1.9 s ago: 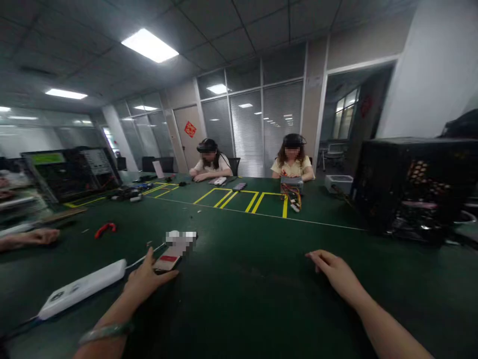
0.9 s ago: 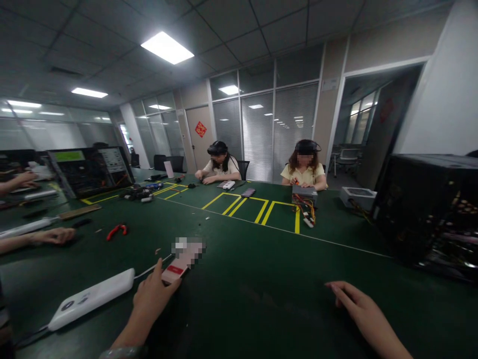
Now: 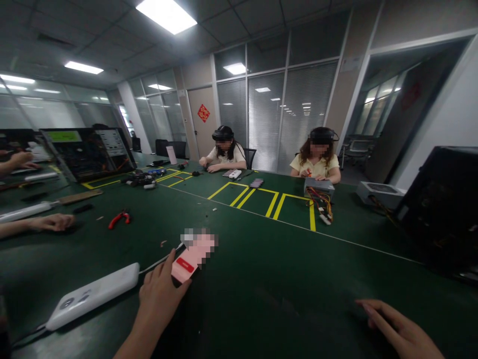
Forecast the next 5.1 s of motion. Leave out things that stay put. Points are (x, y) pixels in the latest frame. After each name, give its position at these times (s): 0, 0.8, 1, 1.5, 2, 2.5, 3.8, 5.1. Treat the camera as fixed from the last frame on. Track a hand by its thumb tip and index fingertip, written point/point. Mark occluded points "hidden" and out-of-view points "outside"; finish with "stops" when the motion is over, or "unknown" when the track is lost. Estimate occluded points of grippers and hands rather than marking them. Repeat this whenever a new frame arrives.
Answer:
white charging cable: (152, 266) (152, 266) (176, 248) (173, 258) (169, 271) (165, 287) (173, 279) hidden
left hand: (185, 277)/(171, 252) (188, 262)/(174, 249) (182, 249)/(174, 247) (180, 242)/(178, 247) (176, 247)/(174, 251) (164, 290)/(166, 290) (172, 282)/(171, 280) (173, 276)/(172, 273)
right hand: (371, 310)/(359, 306) (369, 312)/(358, 307) (369, 312)/(357, 306) (360, 310)/(350, 305) (251, 308)/(246, 312) (217, 256)/(226, 232) (207, 257)/(218, 233) (205, 256)/(215, 234)

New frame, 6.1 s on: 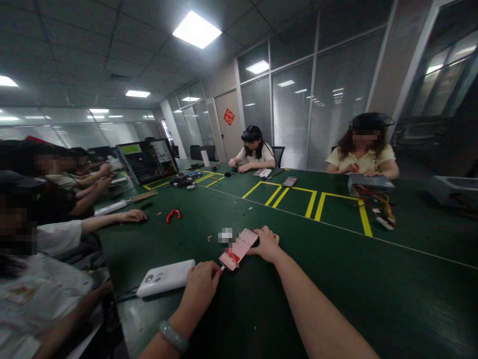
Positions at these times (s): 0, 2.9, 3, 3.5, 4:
white charging cable: (222, 268) (212, 276) stops
left hand: (220, 271)/(219, 275) outside/(456, 358) outside outside outside

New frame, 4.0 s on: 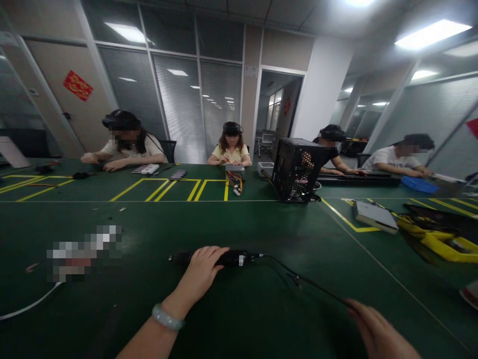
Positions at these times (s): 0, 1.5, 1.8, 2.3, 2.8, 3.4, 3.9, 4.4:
left hand: (220, 266)/(227, 250) (244, 255)/(246, 250) (243, 256)/(245, 252) stops

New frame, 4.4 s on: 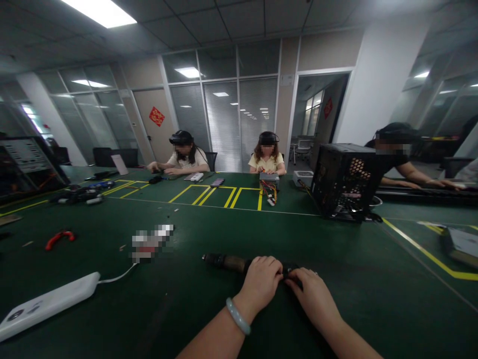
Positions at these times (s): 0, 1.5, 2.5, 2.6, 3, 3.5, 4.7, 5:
black corded electric screwdriver: (244, 264) (244, 264) (243, 263) (243, 263) (243, 263) (242, 265) (241, 311) (242, 312)
left hand: (281, 275)/(282, 274) (279, 277)/(283, 274) (278, 275)/(283, 272) (278, 274)/(283, 273) (276, 273)/(281, 271) (278, 276)/(281, 271) (291, 336)/(296, 332) (293, 339)/(296, 332)
right hand: (290, 280)/(289, 281) (292, 277)/(290, 281) (292, 276)/(288, 280) (292, 276)/(289, 280) (293, 274)/(290, 278) (291, 276)/(290, 279) (305, 330)/(304, 333) (305, 331)/(304, 336)

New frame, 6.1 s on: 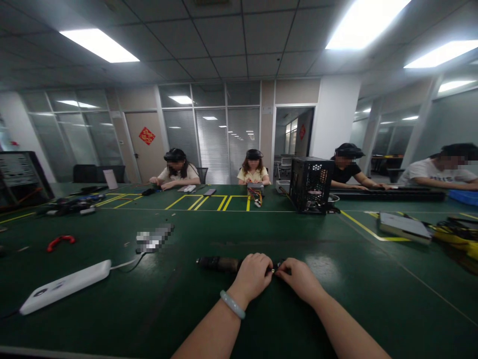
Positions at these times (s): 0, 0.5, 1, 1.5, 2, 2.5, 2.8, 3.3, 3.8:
left hand: (272, 273)/(273, 269) (271, 272)/(272, 269) (271, 272)/(274, 271) (270, 272)/(272, 269) (270, 272)/(273, 270) (270, 272)/(272, 268) (269, 272)/(272, 271) (268, 275)/(272, 272) (266, 275)/(272, 256)
right hand: (280, 272)/(280, 275) (281, 272)/(282, 275) (280, 273)/(279, 273) (278, 272)/(277, 273) (279, 271)/(278, 272) (278, 271)/(279, 273) (276, 272)/(279, 274) (278, 269)/(275, 271) (275, 269)/(269, 267)

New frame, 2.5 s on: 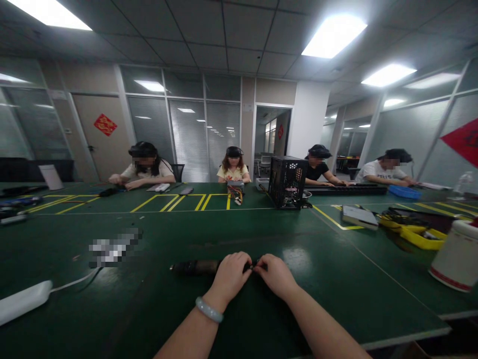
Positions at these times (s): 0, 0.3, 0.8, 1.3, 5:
black corded electric screwdriver: (214, 267) (213, 268) (213, 267) (215, 267) (311, 259)
left hand: (250, 270)/(252, 266) (249, 270)/(252, 269) (248, 274)/(252, 270) (246, 273)/(252, 254) (247, 277)/(242, 251)
right hand: (257, 268)/(258, 270) (256, 269)/(258, 271) (257, 266)/(255, 269) (254, 267)/(248, 265) (316, 271)/(313, 263)

